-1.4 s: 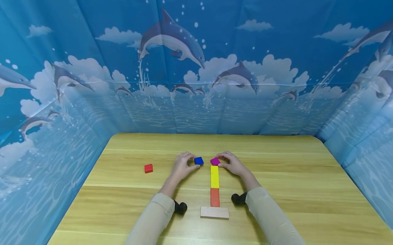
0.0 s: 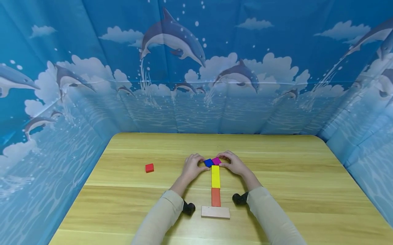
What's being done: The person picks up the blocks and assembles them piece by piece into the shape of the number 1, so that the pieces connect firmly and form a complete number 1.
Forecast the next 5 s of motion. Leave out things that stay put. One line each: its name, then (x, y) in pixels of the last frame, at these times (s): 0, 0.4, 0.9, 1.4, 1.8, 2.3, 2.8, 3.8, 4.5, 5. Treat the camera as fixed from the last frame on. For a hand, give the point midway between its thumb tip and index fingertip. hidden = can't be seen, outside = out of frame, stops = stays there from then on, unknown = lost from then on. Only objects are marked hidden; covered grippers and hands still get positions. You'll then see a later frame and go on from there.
left hand: (214, 165) (214, 165) (214, 164) (213, 163) (208, 159) (192, 158) (175, 161) (155, 166) stops

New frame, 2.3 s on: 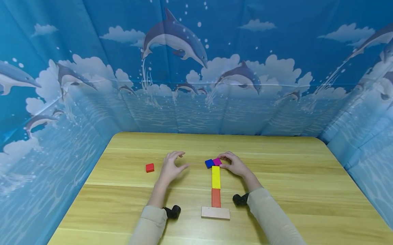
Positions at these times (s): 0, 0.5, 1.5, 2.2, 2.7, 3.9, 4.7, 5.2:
red square block: (150, 167) (150, 167) (150, 167) (150, 167) (149, 168) (160, 162) (183, 162) (194, 165)
left hand: (193, 159) (175, 161) (156, 166) (155, 167) (154, 168) (165, 164) (188, 164) (200, 166)

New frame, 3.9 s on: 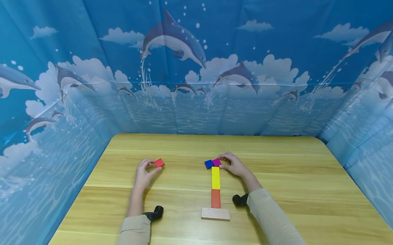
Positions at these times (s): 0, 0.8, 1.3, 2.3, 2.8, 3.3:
red square block: (159, 163) (182, 163) (194, 166) (202, 167) stops
left hand: (164, 165) (188, 164) (199, 167) (207, 168) stops

